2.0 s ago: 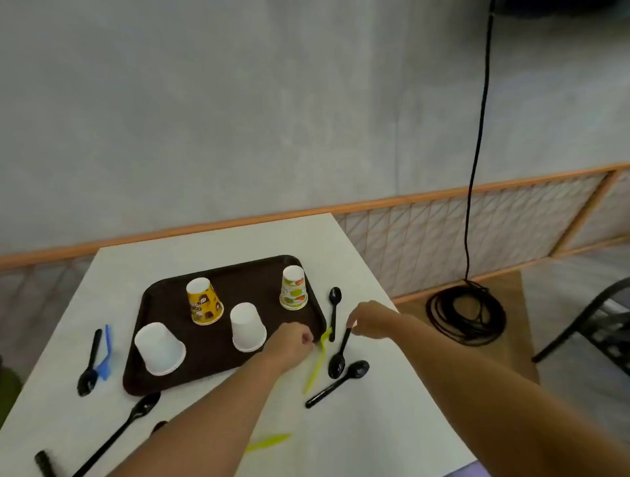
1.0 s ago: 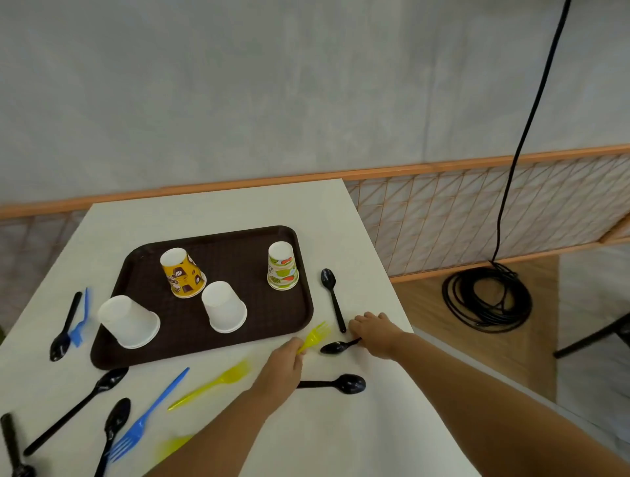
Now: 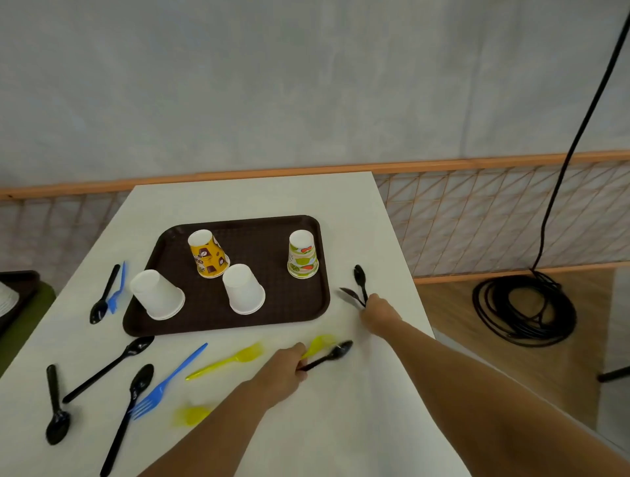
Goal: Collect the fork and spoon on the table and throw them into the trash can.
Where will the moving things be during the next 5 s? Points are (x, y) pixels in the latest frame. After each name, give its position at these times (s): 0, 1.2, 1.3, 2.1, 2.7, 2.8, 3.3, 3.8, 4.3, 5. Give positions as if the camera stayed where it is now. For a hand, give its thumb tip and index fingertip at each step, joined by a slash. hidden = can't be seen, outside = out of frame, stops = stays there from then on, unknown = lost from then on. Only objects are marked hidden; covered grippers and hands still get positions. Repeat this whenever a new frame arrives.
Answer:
yellow plastic fork: (310, 350) (438, 416) (478, 440) outside outside outside hidden hidden hidden hidden
black plastic spoon: (357, 300) (454, 418) (493, 442) outside outside outside hidden hidden hidden hidden
black plastic spoon: (363, 288) (463, 436) (507, 464) outside outside outside hidden hidden hidden hidden
black plastic spoon: (325, 358) (443, 406) (478, 430) outside outside outside hidden hidden hidden hidden
left hand: (305, 369)/(306, 365) (446, 420)/(462, 418) (488, 445)/(505, 452) outside outside outside outside (514, 476)/outside outside (317, 436)/(317, 449)
right hand: (369, 308)/(370, 306) (448, 427)/(433, 422) (489, 455)/(472, 452) outside outside outside outside outside outside (357, 460)/(359, 450)

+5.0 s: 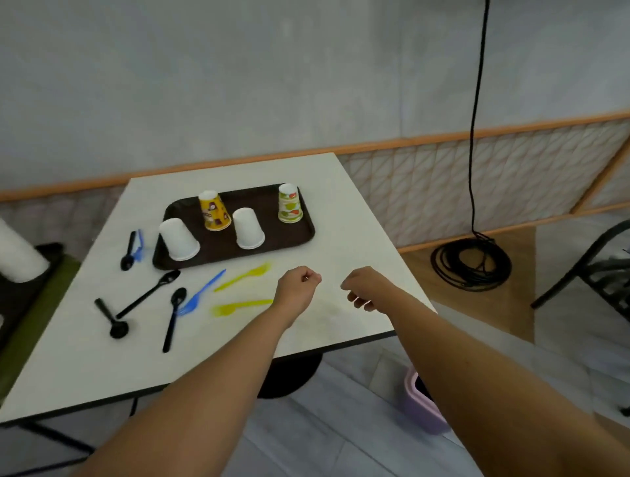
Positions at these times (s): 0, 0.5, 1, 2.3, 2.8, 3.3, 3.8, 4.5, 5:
blue plastic fork: (201, 292) (201, 292) (204, 284) (173, 305) (189, 307) (274, 291) (423, 305) (483, 371) (436, 401)
black plastic spoon: (173, 317) (173, 317) (173, 317) (182, 306) (197, 297) (275, 272) (424, 275) (486, 347) (441, 389)
yellow plastic fork: (241, 306) (241, 306) (242, 304) (228, 281) (233, 288) (284, 283) (435, 297) (495, 368) (445, 404)
yellow plastic fork: (242, 277) (242, 277) (242, 277) (228, 281) (232, 284) (283, 280) (434, 295) (495, 365) (445, 404)
left hand: (318, 274)/(319, 281) (204, 297)/(207, 305) (198, 287)/(199, 285) (171, 312)/(167, 318) (189, 293)/(192, 299) (278, 277)/(281, 279) (428, 285)/(431, 290) (491, 354)/(496, 355) (445, 399)/(448, 401)
right hand: (345, 287)/(346, 291) (257, 297)/(252, 296) (254, 299)/(251, 298) (232, 277)/(236, 275) (230, 285)/(228, 289) (279, 277)/(276, 284) (428, 289)/(414, 286) (492, 358)/(476, 358) (442, 397)/(433, 393)

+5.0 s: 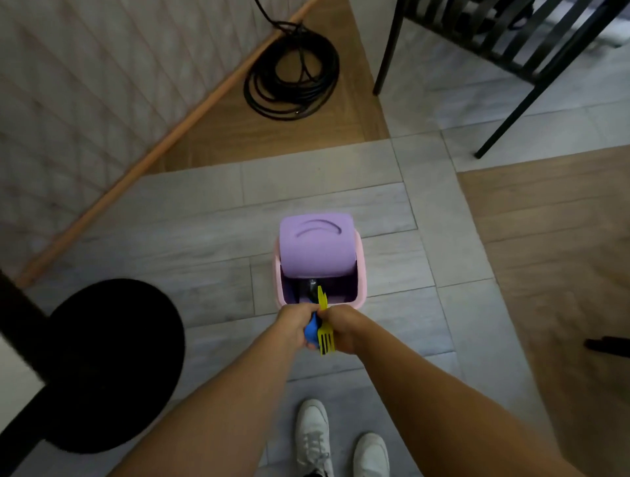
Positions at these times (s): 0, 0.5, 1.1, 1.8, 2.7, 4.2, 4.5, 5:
blue plastic fork: (312, 327) (315, 284) hidden hidden hidden hidden hidden hidden
yellow plastic fork: (324, 323) (327, 287) (321, 285) hidden hidden hidden hidden hidden
yellow plastic fork: (324, 320) (327, 287) hidden hidden hidden hidden hidden hidden
left hand: (322, 313)/(324, 316) (309, 276)/(323, 291) (307, 274)/(321, 285) (302, 252)/(307, 247) unknown
right hand: (316, 316)/(303, 318) (320, 280)/(310, 283) (334, 287)/(320, 285) (329, 264)/(327, 268) unknown

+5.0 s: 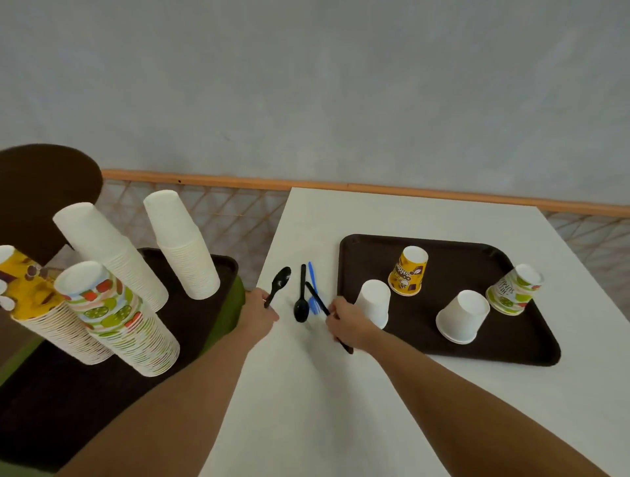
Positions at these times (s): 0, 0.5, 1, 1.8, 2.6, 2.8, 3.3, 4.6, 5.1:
black plastic spoon: (275, 289) (282, 286) (285, 285) (275, 308) (299, 312) (334, 327) outside outside outside
black plastic spoon: (329, 316) (309, 264) (297, 276) (295, 297) (321, 315) (352, 336) outside outside outside
black plastic spoon: (301, 295) (301, 295) (299, 303) hidden (327, 327) (353, 343) outside outside outside
blue plastic fork: (313, 288) (313, 288) (306, 300) (297, 333) (320, 328) (344, 338) outside outside outside
left hand: (269, 317)/(272, 305) (285, 293)/(293, 291) (291, 294)/(292, 296) (281, 308)/(287, 309) (304, 309)/(312, 314) (335, 320)/(347, 322) outside outside outside
right hand: (328, 315)/(327, 313) (312, 282)/(315, 273) (307, 285)/(309, 283) (303, 313)/(306, 306) (316, 308)/(314, 310) (344, 316)/(339, 317) outside outside outside

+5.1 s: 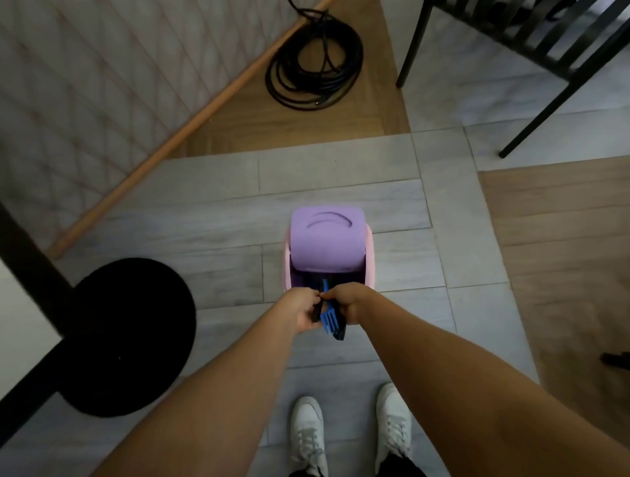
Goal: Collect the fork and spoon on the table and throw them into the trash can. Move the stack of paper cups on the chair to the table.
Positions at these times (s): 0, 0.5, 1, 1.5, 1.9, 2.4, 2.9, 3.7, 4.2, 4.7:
black plastic spoon: (318, 307) (313, 280) hidden hidden hidden hidden hidden hidden hidden hidden
black plastic spoon: (337, 315) (327, 285) hidden hidden hidden hidden hidden hidden hidden hidden
black plastic spoon: (338, 318) (327, 286) hidden hidden hidden hidden hidden hidden hidden hidden
blue plastic fork: (328, 310) (319, 279) hidden hidden hidden hidden hidden hidden hidden hidden
left hand: (312, 305)/(326, 298) (310, 272)/(320, 278) (309, 250)/(311, 255) (317, 162)/(328, 160) outside unknown
right hand: (325, 299)/(320, 303) (329, 279)/(315, 284) (340, 261)/(333, 270) (367, 213)/(373, 224) (265, 95)/(293, 121) unknown

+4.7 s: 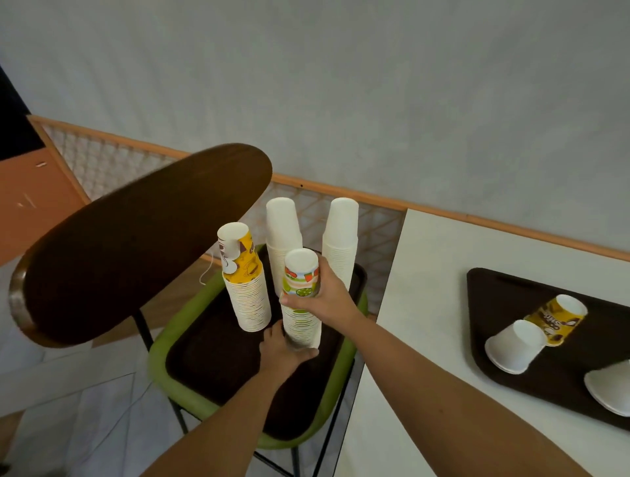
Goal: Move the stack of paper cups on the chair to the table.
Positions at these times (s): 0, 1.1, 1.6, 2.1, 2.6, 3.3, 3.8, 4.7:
stack of green fruit-print paper cups: (301, 298) (339, 285) (417, 263) (449, 262) (451, 252) (456, 250) stops
left hand: (319, 350)/(282, 318) (339, 341)/(311, 308) (421, 327)/(396, 294) (448, 312)/(421, 285) (446, 296)/(425, 269) (379, 292)/(379, 284) (351, 291)/(324, 276) (366, 288)/(328, 266)
right hand: (281, 298)/(301, 258) (330, 278)/(344, 250) (411, 249)/(425, 228) (448, 250)/(458, 229) (449, 242)/(461, 222) (415, 193)/(428, 173) (335, 229)/(347, 192) (353, 233)/(376, 224)

